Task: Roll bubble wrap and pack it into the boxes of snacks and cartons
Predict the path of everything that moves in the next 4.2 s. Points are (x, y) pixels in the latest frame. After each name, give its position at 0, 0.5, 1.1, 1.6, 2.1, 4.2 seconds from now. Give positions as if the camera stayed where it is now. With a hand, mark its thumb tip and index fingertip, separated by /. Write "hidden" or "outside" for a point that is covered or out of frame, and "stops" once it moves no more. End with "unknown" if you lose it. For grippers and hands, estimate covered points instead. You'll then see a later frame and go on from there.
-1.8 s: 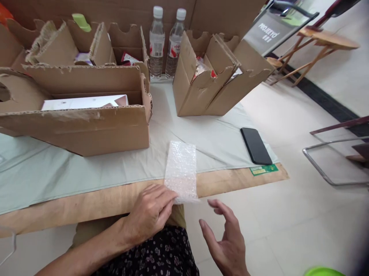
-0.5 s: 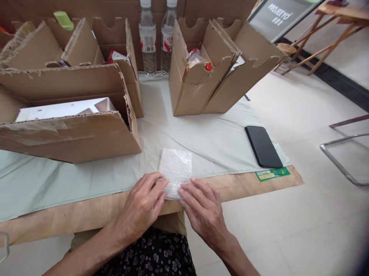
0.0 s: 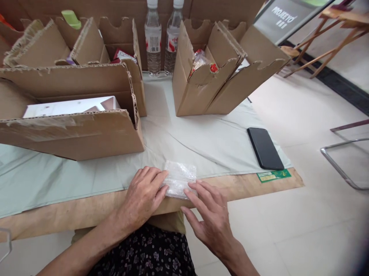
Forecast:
bubble wrap sheet: (180, 180) (168, 193) (158, 220) hidden hidden (130, 142)
cardboard box with white carton: (70, 115) (70, 115) (70, 115) (70, 115) (70, 115) (45, 145)
left hand: (165, 182)/(169, 174) (169, 204)/(174, 191) (152, 234)/(167, 223) (116, 193)/(122, 183) (118, 199)/(124, 191) (51, 196)/(21, 171)
right hand: (187, 198)/(183, 190) (183, 204)/(176, 196) (166, 211)/(155, 207) unknown

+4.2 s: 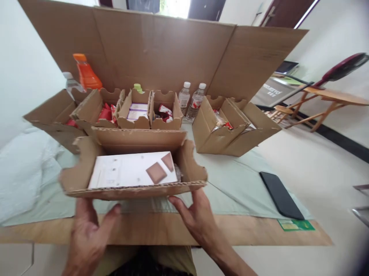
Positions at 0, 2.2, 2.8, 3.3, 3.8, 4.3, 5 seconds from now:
bubble wrap sheet: (178, 173) hidden hidden (203, 166) hidden hidden hidden
cardboard box with white carton: (134, 167) (225, 166) (218, 158) (208, 143) (198, 130) (197, 126) (195, 117)
left hand: (122, 205)/(104, 182) (191, 165)/(180, 144) (193, 164)/(187, 145) (189, 155)/(186, 142) (186, 159)/(179, 148) (186, 165)/(179, 146) (188, 180)/(188, 162)

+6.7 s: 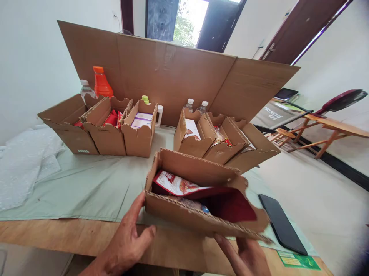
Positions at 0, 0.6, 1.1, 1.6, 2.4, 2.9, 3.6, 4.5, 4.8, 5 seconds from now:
cardboard box with dark red snack pouch: (202, 195) (169, 155) (170, 148) (163, 151) stops
bubble wrap sheet: hidden hidden hidden outside (39, 159) (127, 212) (137, 209) (111, 208) (110, 205) (109, 198)
left hand: (150, 222)/(147, 191) (136, 190)/(129, 173) (139, 193)/(132, 170) (81, 222)/(92, 199) (9, 220)/(44, 199) (96, 210)/(100, 207) (105, 202)/(101, 207) (104, 196)/(109, 180) (95, 244)/(106, 223) (96, 222)/(103, 205)
right hand: (216, 232)/(218, 228) (187, 184)/(187, 187) (183, 188)/(185, 186) unknown

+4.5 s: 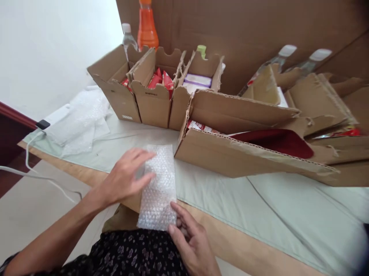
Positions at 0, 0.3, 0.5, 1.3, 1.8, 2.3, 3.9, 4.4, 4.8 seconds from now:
bubble wrap sheet: (158, 186) (157, 182) (156, 175) (151, 174) (150, 177) (148, 170) (245, 147) (239, 156) (246, 150)
left hand: (152, 173)/(157, 157) (144, 214)/(154, 200) (143, 193)/(149, 179) (141, 187)/(147, 181) (140, 190)/(146, 182) (133, 185)/(135, 176) unknown
right hand: (169, 221)/(166, 203) (181, 216)/(173, 200) (183, 219)/(179, 202) (170, 191)/(162, 182) (161, 189)/(153, 185) (160, 177)/(156, 172) (265, 148)/(268, 155) (264, 160)/(255, 160) (303, 145)/(285, 146)

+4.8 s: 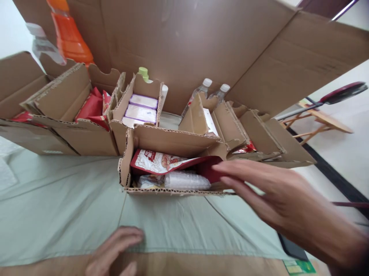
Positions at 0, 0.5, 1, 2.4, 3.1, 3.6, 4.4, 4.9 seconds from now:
cardboard box with dark red snack pouch: (173, 165) (172, 169) (136, 221) (194, 184) (187, 172) (176, 136) (179, 121) (179, 121)
bubble wrap sheet: (186, 182) (186, 178) (162, 254) (178, 189) (172, 173) (165, 131) (168, 120) (168, 120)
cardboard box with purple-and-white packs: (138, 110) (138, 110) (138, 110) (138, 110) (138, 110) (138, 110) (140, 115) (171, 224)
right hand: (221, 175)/(212, 173) (198, 197)/(197, 184) outside/(194, 231) (168, 262)/(177, 234) (156, 247)/(162, 219) (158, 191)/(162, 166) (138, 131)/(137, 120) outside/(224, 267)

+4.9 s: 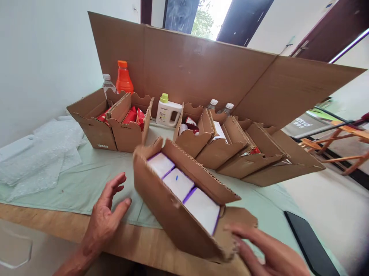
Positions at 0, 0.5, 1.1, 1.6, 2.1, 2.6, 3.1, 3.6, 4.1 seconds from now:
cardboard box with purple-and-white packs: (184, 198) (195, 179) (176, 147) stops
bubble wrap sheet: hidden hidden hidden (60, 133) (60, 133) (60, 133) (38, 181) (145, 232) (178, 212)
left hand: (128, 196)/(122, 176) (159, 192)/(159, 174) (142, 227)/(151, 211) (141, 216)/(147, 207) (133, 217)/(136, 209) (126, 215)/(130, 208) (68, 217)/(92, 187) (107, 226)/(115, 203) (131, 200)/(129, 182)
right hand: (233, 236)/(223, 222) (215, 208)/(219, 207) unknown

